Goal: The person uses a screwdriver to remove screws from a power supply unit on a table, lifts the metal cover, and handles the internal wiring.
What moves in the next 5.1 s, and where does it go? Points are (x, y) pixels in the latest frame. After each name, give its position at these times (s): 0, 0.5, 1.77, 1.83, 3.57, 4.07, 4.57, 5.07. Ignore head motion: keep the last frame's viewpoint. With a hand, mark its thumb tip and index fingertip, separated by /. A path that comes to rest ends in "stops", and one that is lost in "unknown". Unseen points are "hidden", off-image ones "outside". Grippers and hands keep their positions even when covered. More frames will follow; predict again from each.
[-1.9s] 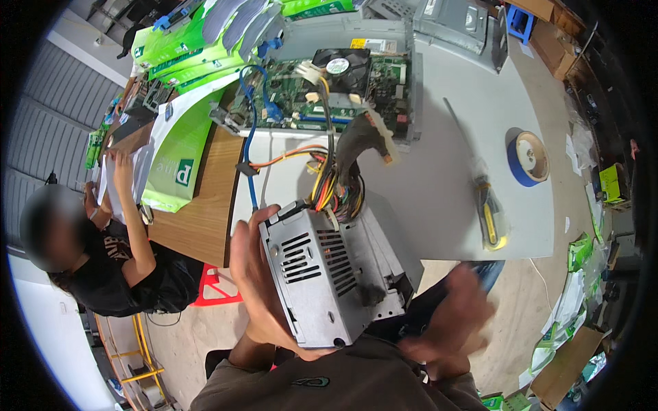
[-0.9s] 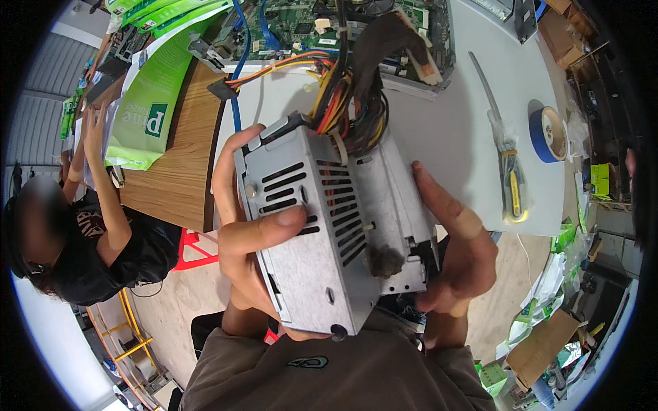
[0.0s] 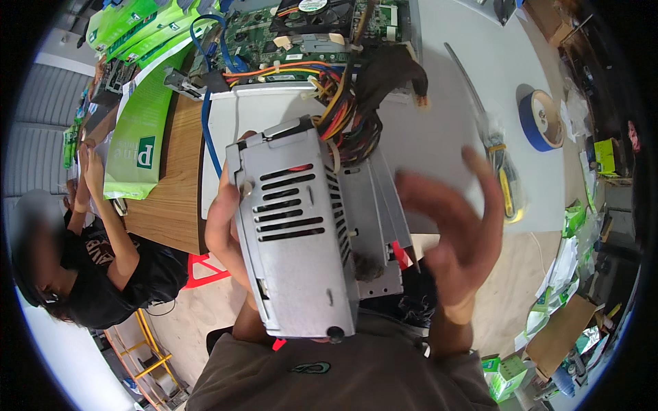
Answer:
gray metal power supply with wires: (314, 226) (296, 210) (276, 307) (279, 314) (364, 235) (350, 204) (385, 180) (383, 166)
left hand: (195, 238)/(267, 143) (178, 198)/(269, 109) (214, 213)/(302, 149) (215, 215)/(303, 152) (286, 341)/(318, 212) (246, 266)/(310, 156) (374, 221)/(399, 108) (379, 173)/(409, 116)
right hand: (403, 290)/(475, 159) (359, 166)/(392, 26) (495, 260)/(539, 141) (493, 305)/(531, 234) (482, 221)/(521, 141) (479, 166)/(498, 106) (444, 169)/(471, 97) (446, 169)/(487, 141)

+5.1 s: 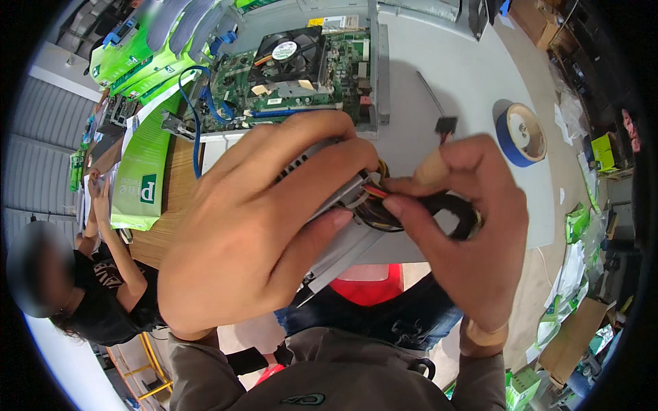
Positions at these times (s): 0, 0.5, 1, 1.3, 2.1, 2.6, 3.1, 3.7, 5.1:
gray metal power supply with wires: (329, 211) (325, 218) (322, 219) (321, 212) (324, 224) (342, 233) (318, 243) (333, 228) (342, 220)
left hand: (327, 217)/(350, 163) (317, 214)/(346, 160) (320, 217)/(347, 156) (332, 223)/(346, 165) (329, 220)/(354, 181) (324, 219)/(341, 155) (306, 229)/(311, 180) (281, 241)/(233, 194) (287, 275)/(265, 219)
right hand: (398, 204)/(433, 174) (394, 193)/(425, 149) (396, 183)/(410, 137) (380, 183)/(405, 151) (392, 204)/(405, 153) (420, 257)/(460, 215) (376, 247)/(410, 200) (354, 305)/(416, 164) (399, 186)/(416, 150)

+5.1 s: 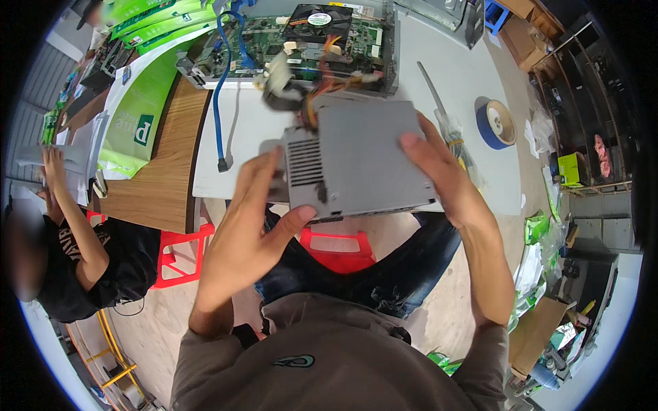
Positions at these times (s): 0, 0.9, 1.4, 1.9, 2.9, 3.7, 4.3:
plastic-wrapped yellow and black screwdriver: (449, 132) (449, 132) (449, 132) (449, 132) (449, 132) (494, 144) (556, 165)
left hand: (308, 204)/(288, 152) (362, 219)/(340, 145) (362, 222)/(341, 163) (377, 246)/(367, 142) (373, 221)/(394, 116) (375, 216)/(393, 119) (381, 213)/(396, 120)
right hand: (414, 132)/(414, 121) (401, 213)/(434, 138) (407, 213)/(429, 161) (408, 207)/(432, 166) (396, 216)/(424, 169) (493, 187)/(521, 169) (562, 192)/(577, 191)

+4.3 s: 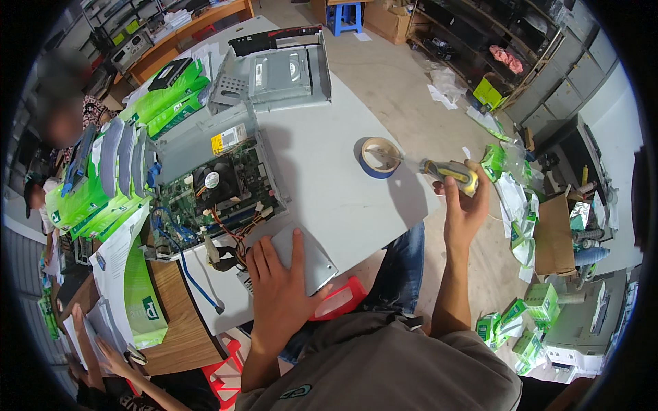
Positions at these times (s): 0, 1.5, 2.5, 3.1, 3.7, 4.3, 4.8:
plastic-wrapped yellow and black screwdriver: (430, 167) (451, 248) (460, 249) (459, 247) (457, 249) (466, 246) (466, 245)
left hand: (326, 286)/(294, 232) (327, 282)/(310, 233) stops
right hand: (451, 178)/(467, 162) (547, 258)/(544, 192) (540, 249)/(559, 189) (551, 259)/(553, 192) (542, 258)/(550, 192) (553, 255)/(558, 192) (549, 253)/(556, 192)

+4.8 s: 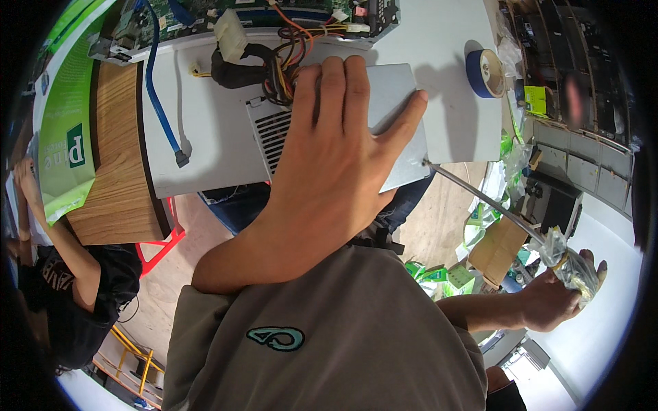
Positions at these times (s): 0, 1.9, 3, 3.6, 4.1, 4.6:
right hand: (576, 299)/(599, 262) (578, 294)/(598, 258) (577, 303)/(601, 259) (581, 289)/(600, 256) (575, 280)/(590, 248) (573, 273)/(589, 243)

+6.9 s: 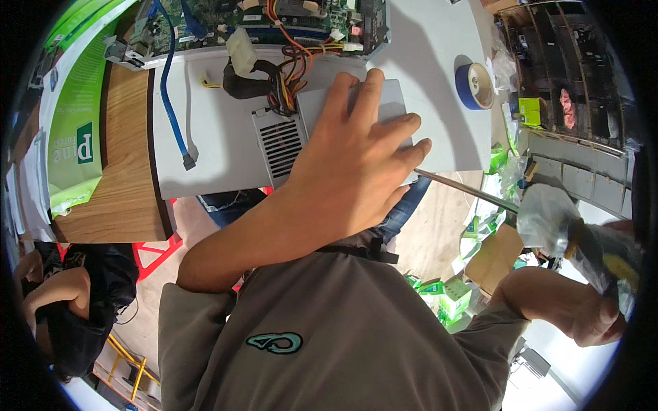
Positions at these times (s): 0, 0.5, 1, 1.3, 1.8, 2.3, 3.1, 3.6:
plastic-wrapped yellow and black screwdriver: hidden (551, 211) (579, 217) (599, 217) (626, 250) (618, 257) (597, 250) (549, 213)

